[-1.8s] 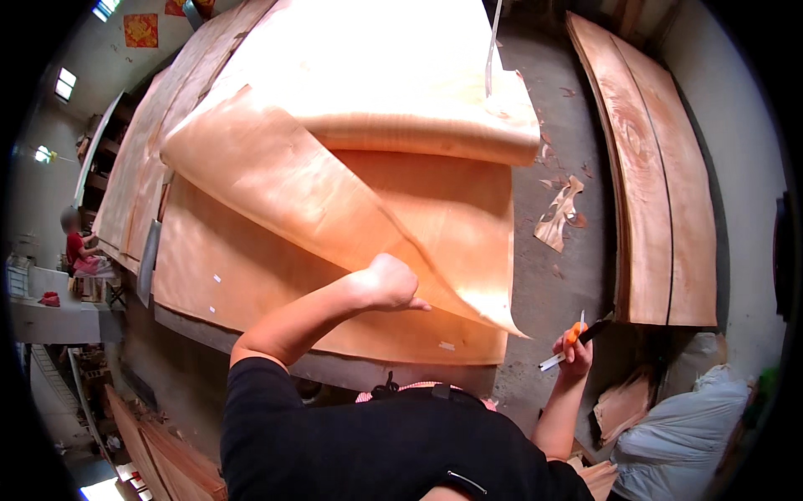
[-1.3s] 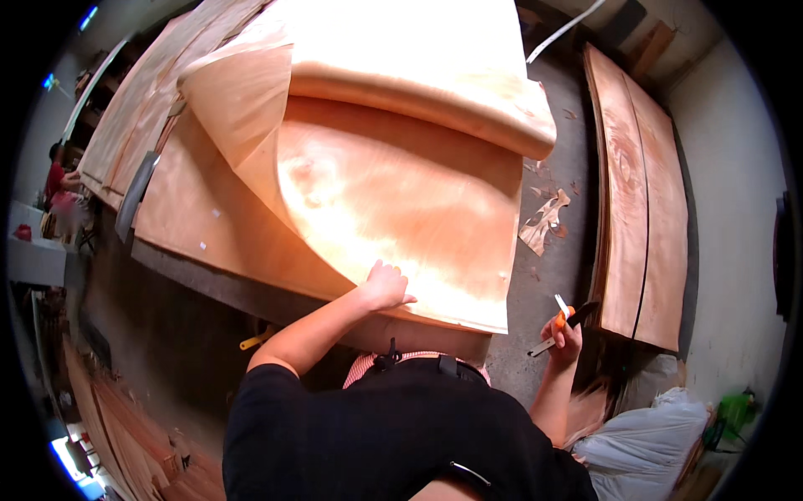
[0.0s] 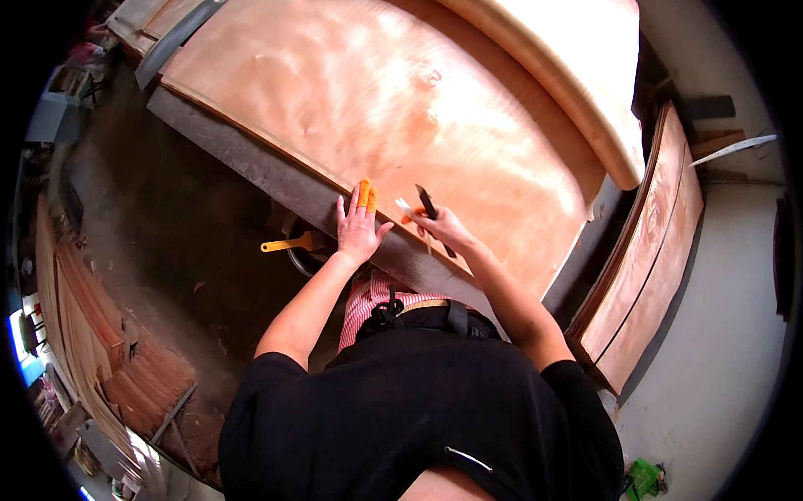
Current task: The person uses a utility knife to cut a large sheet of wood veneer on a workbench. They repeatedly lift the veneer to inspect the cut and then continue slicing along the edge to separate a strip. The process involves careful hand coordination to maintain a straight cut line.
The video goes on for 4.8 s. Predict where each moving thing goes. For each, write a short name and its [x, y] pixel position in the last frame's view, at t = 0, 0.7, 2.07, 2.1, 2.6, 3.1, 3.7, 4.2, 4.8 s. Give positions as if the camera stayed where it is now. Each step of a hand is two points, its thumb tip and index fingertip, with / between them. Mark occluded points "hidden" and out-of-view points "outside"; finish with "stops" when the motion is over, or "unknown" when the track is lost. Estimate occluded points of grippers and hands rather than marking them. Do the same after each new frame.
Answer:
black utility knife: [433, 215] [411, 209] [465, 167] [457, 168] [371, 162] [360, 129] [311, 126] [367, 56] [354, 53]
white tape strip: [409, 213] [394, 210] [428, 157] [417, 159] [339, 167] [334, 147] [302, 133] [340, 57] [343, 60]
left hand: [391, 223]/[372, 188] [397, 238]/[383, 202] [390, 165]/[376, 139] [376, 164]/[355, 139] [337, 176]/[329, 159] [334, 180]/[333, 158] [302, 156]/[301, 137] [329, 90]/[313, 70] [353, 79]/[338, 59]
right hand: [412, 216]/[407, 222] [399, 219]/[404, 225] [449, 172]/[443, 176] [439, 172]/[433, 176] [352, 166]/[356, 172] [353, 142]/[359, 149] [315, 136]/[322, 136] [349, 61]/[353, 61] [350, 66]/[361, 64]

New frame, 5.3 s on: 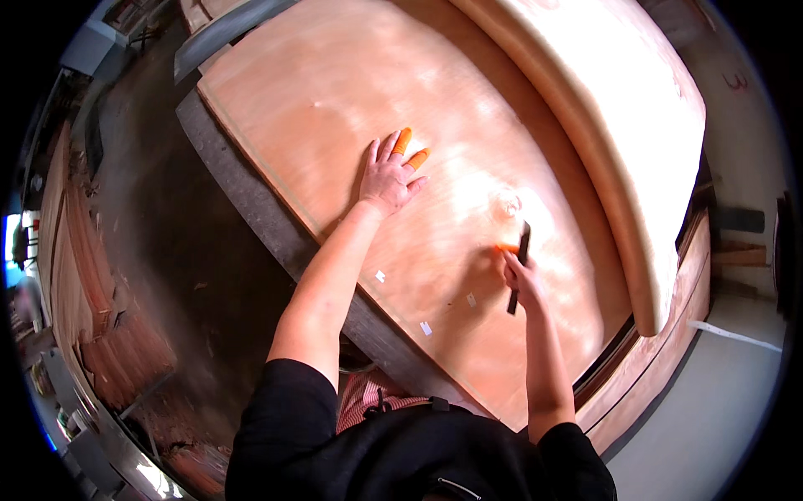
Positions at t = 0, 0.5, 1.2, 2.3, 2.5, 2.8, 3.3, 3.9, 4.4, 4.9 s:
black utility knife: [519, 264] [556, 339] [555, 340] [551, 329] [552, 328] [551, 327] [589, 309] [602, 310] [643, 352] [625, 398]
large wood veneer sheet: [627, 113] [627, 113] [627, 113] [627, 113] [627, 113] [627, 113] [627, 113] [623, 155] [625, 169] [623, 189]
left hand: [425, 179]/[425, 153] [418, 167]/[409, 142] [404, 136]/[376, 126] [431, 287]/[422, 254] [432, 285]/[423, 254] [429, 285]/[421, 254] [425, 288]/[421, 256] [413, 285]/[413, 255] [411, 283]/[411, 253] [417, 277]/[415, 248]
right hand: [507, 251]/[501, 256] [558, 323]/[554, 325] [558, 320]/[552, 329] [555, 309]/[547, 314] [554, 308]/[547, 313] [553, 308]/[547, 316] [587, 304]/[582, 299] [601, 314]/[608, 309] [653, 343]/[652, 338] [637, 392]/[637, 384]

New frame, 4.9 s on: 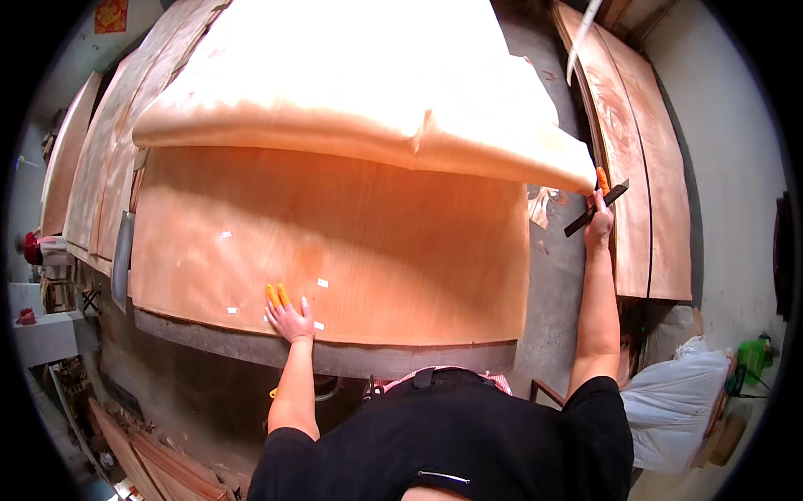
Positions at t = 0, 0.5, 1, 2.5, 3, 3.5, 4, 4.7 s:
black utility knife: [597, 208] [574, 283] [555, 311] [659, 34] [642, 29] [646, 122] [636, 284] [439, 310]
white tape strip: [582, 35] [582, 35] hidden [621, 54] [610, 48] [605, 128] [616, 321] [433, 324]
large wood veneer sheet: [351, 94] [377, 129] [373, 201] [336, 228] stops
left hand: [303, 299]/[279, 285] [312, 291]/[283, 275] [472, 291]/[459, 263] [435, 359]/[423, 327] [437, 360]/[425, 328] [436, 359]/[428, 327] [433, 356]/[414, 330] [441, 351]/[419, 329]
right hand: [601, 191]/[594, 184] [579, 268]/[572, 263] [554, 297]/[544, 289] outside outside [660, 99]/[652, 92] [624, 297]/[614, 288] [433, 328]/[446, 330]

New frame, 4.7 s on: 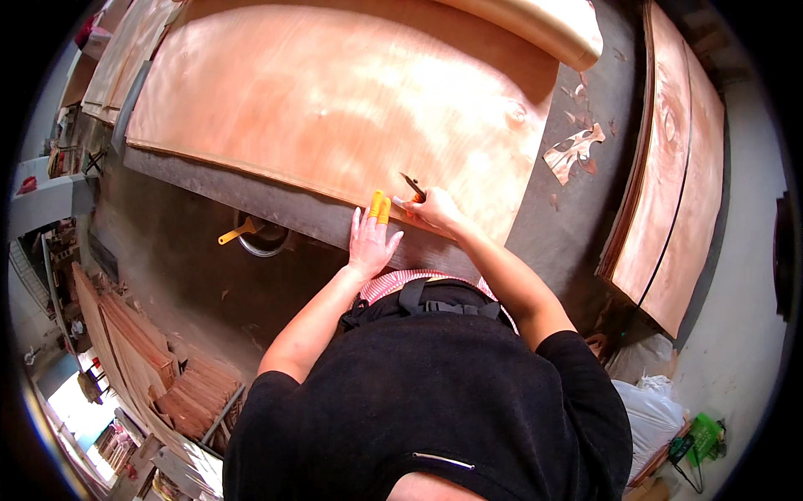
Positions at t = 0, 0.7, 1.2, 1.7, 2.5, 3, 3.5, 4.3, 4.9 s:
black utility knife: [415, 189] [434, 200] [453, 160] [453, 145] [506, 202] [466, 319] [380, 321] [250, 233] [192, 128]
white tape strip: [404, 205] [450, 223] [447, 186] [469, 181] [478, 188] [443, 301] [357, 309] [239, 241] [189, 166]
left hand: [402, 236]/[386, 200] [412, 244]/[403, 207] [417, 198]/[406, 174] [431, 193]/[419, 153] [396, 208]/[387, 176] [384, 267]/[395, 233] [310, 307]/[311, 287] [213, 249]/[217, 238] [185, 160]/[178, 139]
right hand: [402, 206]/[416, 216] [440, 208]/[444, 211] [427, 159]/[429, 168] [460, 155]/[464, 160] [504, 192]/[497, 201] [454, 309]/[446, 310] [364, 314]/[361, 313] [238, 231]/[242, 234] [184, 139]/[189, 146]

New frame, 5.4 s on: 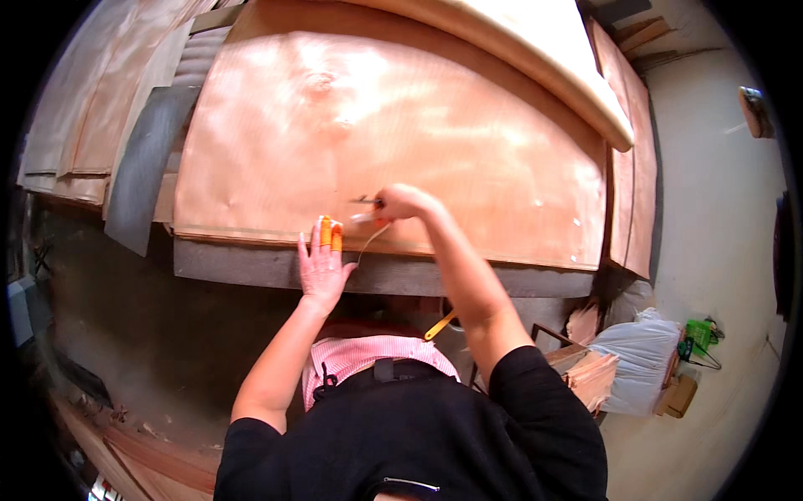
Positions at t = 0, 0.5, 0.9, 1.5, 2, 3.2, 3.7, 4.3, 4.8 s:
black utility knife: [370, 202] [373, 169] [381, 163] [314, 198] [302, 198] [297, 162] [502, 356] [517, 391] [563, 347]
white tape strip: [371, 233] [366, 205] [381, 190] [299, 220] [324, 218] [294, 173] [493, 339] [517, 375] [561, 333]
left hand: [355, 266]/[334, 226] [364, 219]/[351, 185] [368, 219]/[352, 182] [283, 239]/[248, 220] [304, 244]/[274, 215] [256, 233]/[226, 211] [416, 349]/[415, 330] [489, 368]/[487, 354] [573, 263]/[568, 253]
right hand: [374, 217]/[379, 218] [362, 187]/[368, 195] [390, 176]/[395, 177] [294, 208]/[297, 214] [306, 208]/[313, 209] [304, 175]/[309, 180] [496, 344]/[490, 344] [519, 381]/[514, 378] [565, 336]/[561, 339]

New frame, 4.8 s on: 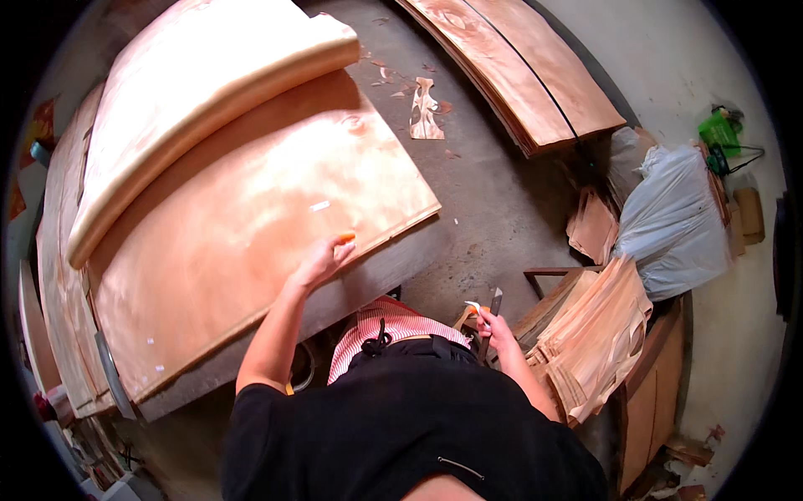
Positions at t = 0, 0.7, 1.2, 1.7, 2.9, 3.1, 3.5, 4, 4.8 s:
black utility knife: [491, 323] [463, 213] [450, 185] [449, 182] [469, 195] [475, 198] [481, 194] [452, 204] [254, 287]
white tape strip: [473, 308] [438, 205] [427, 181] [427, 169] [448, 179] [452, 183] [457, 181] [424, 204] [246, 304]
large wood veneer sheet: [188, 88] [188, 88] [212, 99] [207, 105] [263, 177] [269, 183] [259, 220] [239, 237] [200, 267]
left hand: [353, 249]/[351, 239] [286, 100]/[269, 84] [291, 110]/[272, 93] [274, 76]/[257, 79] [315, 228]/[293, 214] [349, 279]/[327, 273] [344, 262]/[316, 245] [355, 263]/[316, 251] [243, 314]/[220, 321]
right hand: [482, 308]/[478, 315] [446, 206]/[441, 211] [437, 181]/[433, 186] [437, 169]/[430, 174] [456, 181]/[452, 186] [462, 184]/[456, 189] [465, 182]/[460, 186] [432, 201]/[429, 207] [244, 305]/[253, 303]

